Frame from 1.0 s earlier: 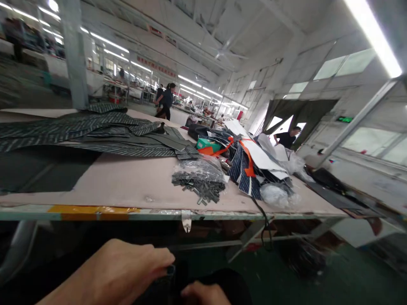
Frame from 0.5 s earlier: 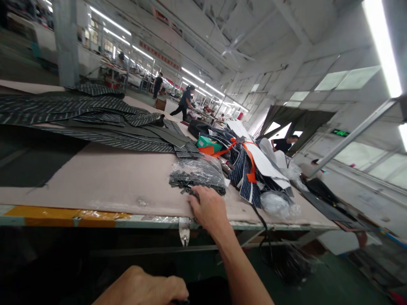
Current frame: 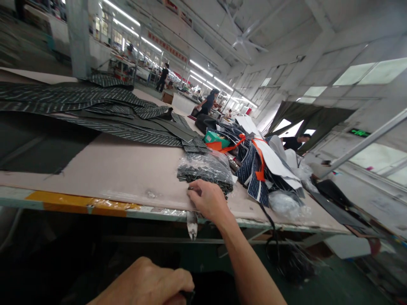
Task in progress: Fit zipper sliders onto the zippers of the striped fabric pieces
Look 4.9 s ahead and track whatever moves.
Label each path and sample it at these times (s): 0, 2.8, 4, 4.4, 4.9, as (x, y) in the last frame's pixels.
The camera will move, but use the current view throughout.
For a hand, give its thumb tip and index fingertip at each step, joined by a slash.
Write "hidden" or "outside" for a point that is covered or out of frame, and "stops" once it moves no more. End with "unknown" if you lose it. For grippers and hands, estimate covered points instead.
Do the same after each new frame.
dark striped fabric piece with zipper: hidden (181, 291) (178, 290) (179, 283) (178, 276)
dark zipper slider: (190, 189) (193, 235) stops
right hand: (193, 190)/(191, 188) (201, 268)/(198, 245) (196, 289)/(192, 285) (197, 287)/(197, 286) (203, 250)/(201, 279)

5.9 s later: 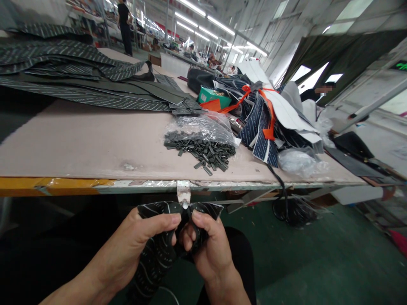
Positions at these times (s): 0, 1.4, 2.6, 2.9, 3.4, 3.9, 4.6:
dark striped fabric piece with zipper: (167, 242) (171, 241) (172, 239) (173, 242) (173, 242) (180, 231) (180, 232)
left hand: (183, 215)/(173, 241) (185, 215)/(178, 237) (188, 213)/(184, 221) (187, 215)/(183, 221) (187, 216)/(183, 228) (179, 229)/(180, 232) (177, 188)/(174, 194)
right hand: (194, 212)/(195, 236) (193, 208)/(193, 229) (188, 218)/(184, 228) (188, 221)/(183, 225) (189, 219)/(186, 231) (191, 215)/(187, 210) (194, 189)/(193, 188)

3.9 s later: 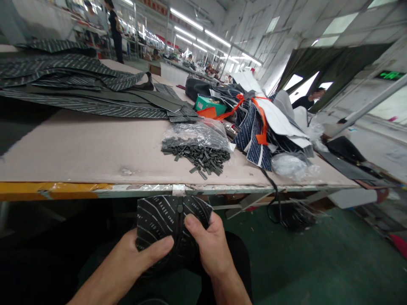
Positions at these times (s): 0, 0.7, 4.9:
left hand: (174, 232)/(175, 235) (173, 192)/(170, 197) unknown
right hand: (186, 218)/(182, 213) (189, 192)/(188, 192) unknown

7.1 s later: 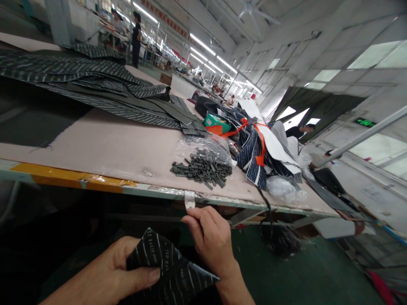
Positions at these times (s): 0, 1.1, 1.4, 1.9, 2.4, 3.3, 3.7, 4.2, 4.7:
dark striped fabric piece with zipper: (169, 271) (169, 270) (176, 257) (171, 251) (175, 245) (176, 243) (177, 242) (182, 237) (183, 235)
left hand: (166, 277)/(169, 287) (190, 234)/(178, 251) (189, 242)/(186, 241) (185, 220)/(173, 240) (189, 218)/(175, 238) (190, 214)/(179, 232) (191, 215)/(182, 233) (195, 212)/(189, 226) (186, 236)/(179, 240)
right hand: (188, 214)/(185, 216) (188, 279)/(176, 281) (187, 257)/(191, 250) (200, 223)/(202, 237) (198, 220)/(199, 235) (197, 218)/(197, 229) (197, 217)/(197, 229) (197, 210)/(193, 226) (193, 250)/(188, 239)

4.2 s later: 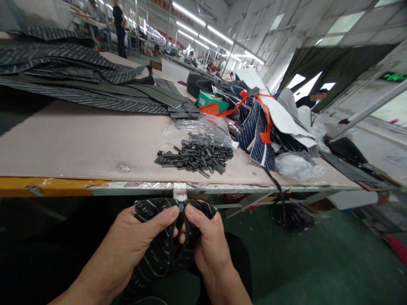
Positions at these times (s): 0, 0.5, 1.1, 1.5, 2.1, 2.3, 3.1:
left hand: (184, 209)/(178, 225) (173, 238)/(170, 241) (183, 216)/(180, 222) stops
right hand: (186, 206)/(185, 224) (185, 253)/(182, 237) (184, 223)/(182, 230) stops

